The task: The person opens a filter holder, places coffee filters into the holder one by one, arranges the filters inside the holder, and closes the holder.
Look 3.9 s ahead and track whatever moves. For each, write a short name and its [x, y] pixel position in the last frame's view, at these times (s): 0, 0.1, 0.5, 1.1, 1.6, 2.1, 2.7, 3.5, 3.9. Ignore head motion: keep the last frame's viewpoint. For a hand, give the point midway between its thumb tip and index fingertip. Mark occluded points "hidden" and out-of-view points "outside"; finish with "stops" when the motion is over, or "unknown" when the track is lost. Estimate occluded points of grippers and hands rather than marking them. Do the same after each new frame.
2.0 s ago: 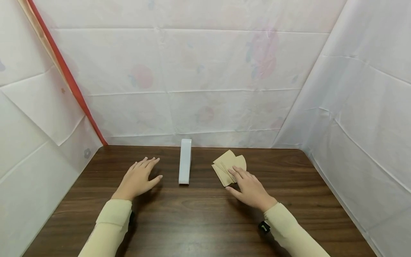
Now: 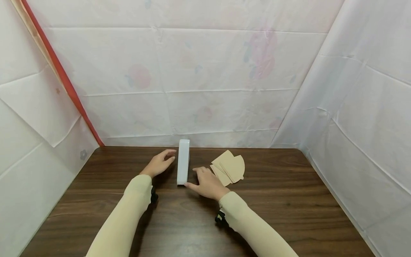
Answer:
white plastic filter holder with hinged lid: [183, 163] [183, 163] [183, 163] [183, 162] [183, 163] [184, 164] [184, 167] [188, 171] [188, 175]
left hand: [169, 154] [170, 154] [172, 152] [175, 154] [175, 156] [175, 157] [175, 159] [176, 162] [176, 164]
right hand: [184, 177] [182, 177] [179, 176] [176, 177] [176, 178] [178, 180] [179, 184] [182, 190] [183, 194]

